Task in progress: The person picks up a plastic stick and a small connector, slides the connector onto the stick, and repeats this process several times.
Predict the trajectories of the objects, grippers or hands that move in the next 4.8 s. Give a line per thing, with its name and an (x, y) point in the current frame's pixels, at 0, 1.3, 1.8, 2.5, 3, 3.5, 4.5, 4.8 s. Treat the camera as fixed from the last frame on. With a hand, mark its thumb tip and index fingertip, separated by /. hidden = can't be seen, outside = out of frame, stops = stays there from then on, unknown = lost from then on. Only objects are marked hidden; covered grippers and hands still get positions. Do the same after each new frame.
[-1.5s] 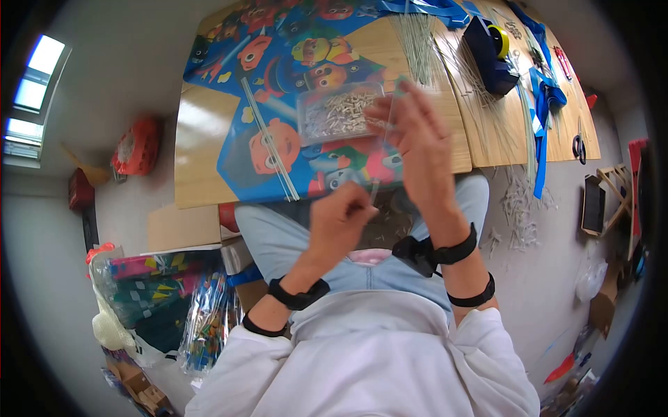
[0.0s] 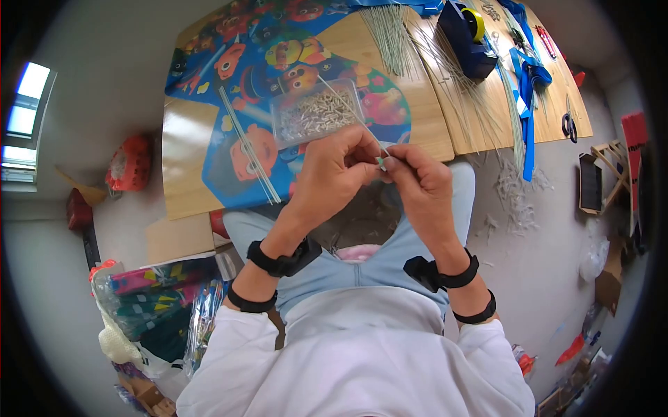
thin white plastic stick: (384, 151) (376, 195) (387, 199) (360, 203) (325, 176) hidden hidden hidden
left hand: (376, 169)/(376, 158) (296, 157)/(294, 148) (299, 163)/(299, 154) (337, 192)/(331, 163) (313, 178)/(306, 151) (293, 175)/(283, 165) (268, 199)/(260, 199) (271, 198)/(260, 194)
right hand: (392, 160)/(386, 155) (390, 211)/(375, 190) (401, 212)/(380, 190) (373, 209)/(376, 206) (395, 214)/(394, 214) (424, 152)/(422, 155) (311, 179)/(313, 181) (300, 175)/(302, 170)

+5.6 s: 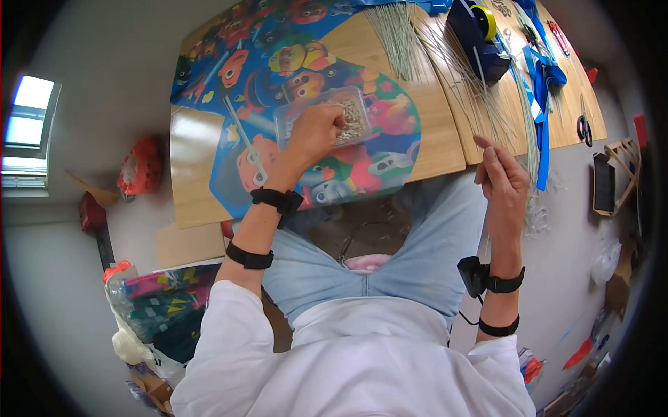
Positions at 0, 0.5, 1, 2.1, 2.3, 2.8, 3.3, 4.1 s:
clear plastic box of connectors: (336, 118) (336, 118) (326, 134) (315, 151) stops
thin white plastic stick: (487, 130) (419, 150) (362, 125) (364, 212) (367, 212) (366, 217) stops
left hand: (335, 128)/(339, 122) (335, 125)/(339, 122) (299, 138)/(295, 133) (282, 174)/(278, 163) (285, 176)/(280, 165) (284, 180)/(281, 171) stops
right hand: (489, 147)/(478, 138) (400, 144)/(400, 143) (357, 137)/(364, 132) (373, 220)/(361, 201) (383, 223)/(364, 201) (379, 226)/(366, 209) stops

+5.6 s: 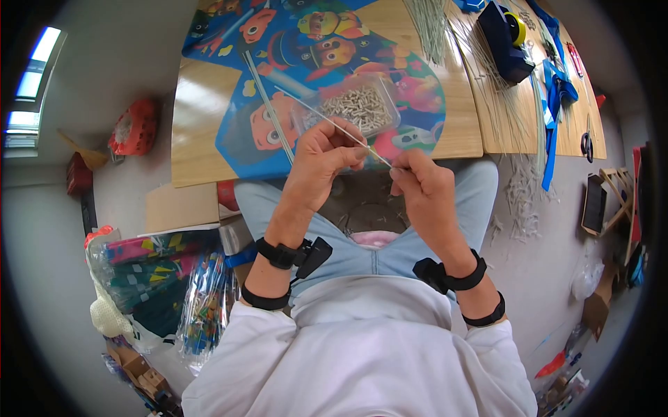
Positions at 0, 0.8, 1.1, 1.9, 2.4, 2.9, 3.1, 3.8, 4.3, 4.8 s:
clear plastic box of connectors: (350, 109) (350, 109) (350, 109) (341, 113) (343, 94) (353, 92) stops
thin white plastic stick: (362, 145) (484, 57) (472, 55) hidden hidden hidden hidden hidden hidden hidden
thin white plastic stick: hidden hidden hidden (267, 111) (253, 107) (431, 62) (435, 86) (442, 154) (442, 162) (435, 164)
left hand: (363, 150)/(358, 137) (273, 121)/(268, 115) (273, 116)/(264, 115) (266, 112)/(260, 109) (261, 113)/(255, 112) (388, 129)/(388, 122) (350, 80)/(352, 77) (348, 85)/(352, 81) stops
right hand: (398, 172)/(400, 170) (486, 87)/(483, 87) (480, 78)/(483, 72) (363, 140)/(367, 139) (353, 141)/(356, 137) (444, 64)/(431, 50) (473, 105)/(469, 88) (438, 157)/(433, 146) (437, 166)/(432, 156) (432, 166)/(427, 156)

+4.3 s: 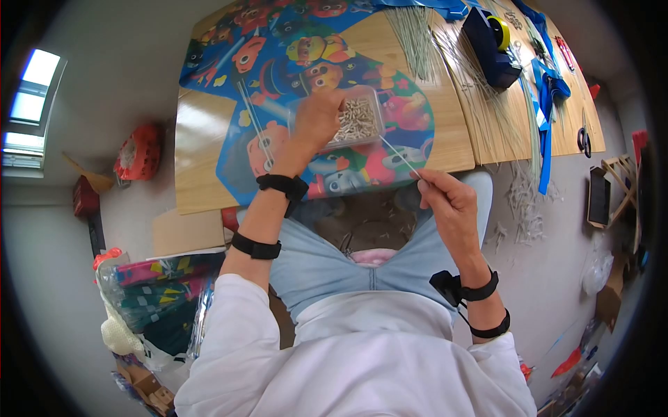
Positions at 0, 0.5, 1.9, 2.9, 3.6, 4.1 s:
thin white plastic stick: (427, 181) (420, 184) (398, 173) (410, 194) (418, 199) (407, 207)
left hand: (337, 111)/(337, 107) (334, 114)/(335, 108) (378, 171)/(379, 165) (343, 162)/(340, 154) (344, 165)/(343, 155) (345, 169)/(344, 162)
right hand: (422, 186)/(416, 176) (417, 187)/(412, 178) (393, 169)/(394, 171) (408, 201)/(396, 182) (410, 200)/(397, 181) (402, 208)/(394, 198)

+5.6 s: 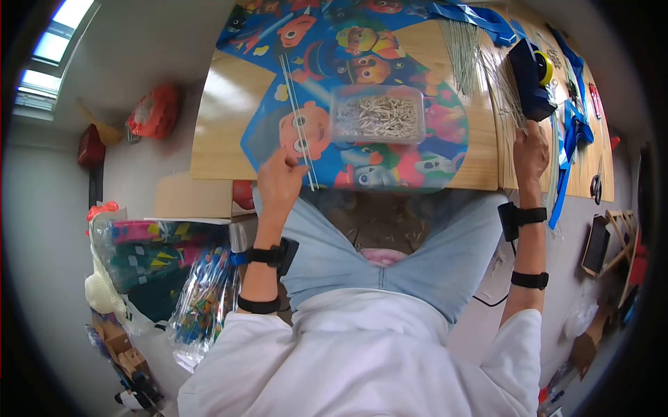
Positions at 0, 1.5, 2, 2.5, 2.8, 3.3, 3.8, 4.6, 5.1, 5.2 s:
thin white plastic stick: (296, 117) (334, 175) (412, 154) (473, 207) (469, 215) (459, 218) (468, 204) (447, 199) (459, 208) (454, 211)
left hand: (304, 167)/(293, 166) (303, 135)/(309, 130) (419, 158)/(418, 159) (393, 96)/(393, 88) (391, 115)/(391, 110) (404, 119)/(404, 113) (406, 141)/(408, 138) (434, 187)/(432, 180) (403, 169)/(400, 165) (395, 164)/(394, 161)
right hand: (524, 127)/(526, 125) (400, 241)/(398, 248) (476, 221)/(483, 202) (469, 211)/(467, 195) (464, 219)/(463, 205) (454, 219)/(452, 208) (466, 202)/(463, 191) (445, 191)/(444, 190) (452, 207)/(452, 187) (453, 216)/(451, 198)

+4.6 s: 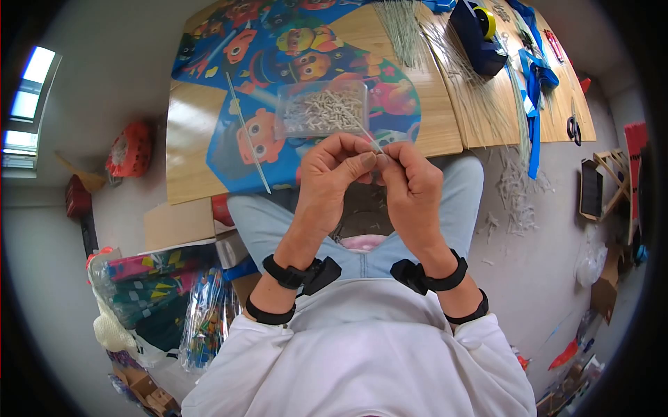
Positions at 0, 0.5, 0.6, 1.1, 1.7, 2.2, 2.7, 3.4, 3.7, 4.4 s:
thin white plastic stick: (395, 167) (408, 172) (403, 176) (404, 184) (407, 184) (394, 192) (342, 160) (455, 57) hidden hidden
left hand: (371, 156)/(369, 150) (337, 145)/(335, 143) (329, 143)/(328, 141) (327, 145)/(328, 138) (329, 148)/(333, 142) (339, 160)/(335, 139) (331, 161)/(330, 148) (260, 191)/(255, 190) (263, 187)/(258, 186) (261, 184)/(254, 181)
right hand: (386, 158)/(385, 157) (398, 172)/(391, 151) (403, 181)/(394, 163) (402, 188)/(393, 172) (412, 193)/(398, 170) (394, 194)/(391, 185) (405, 193)/(405, 192) (473, 77)/(476, 72) (411, 124)/(412, 121) (380, 162)/(383, 163)

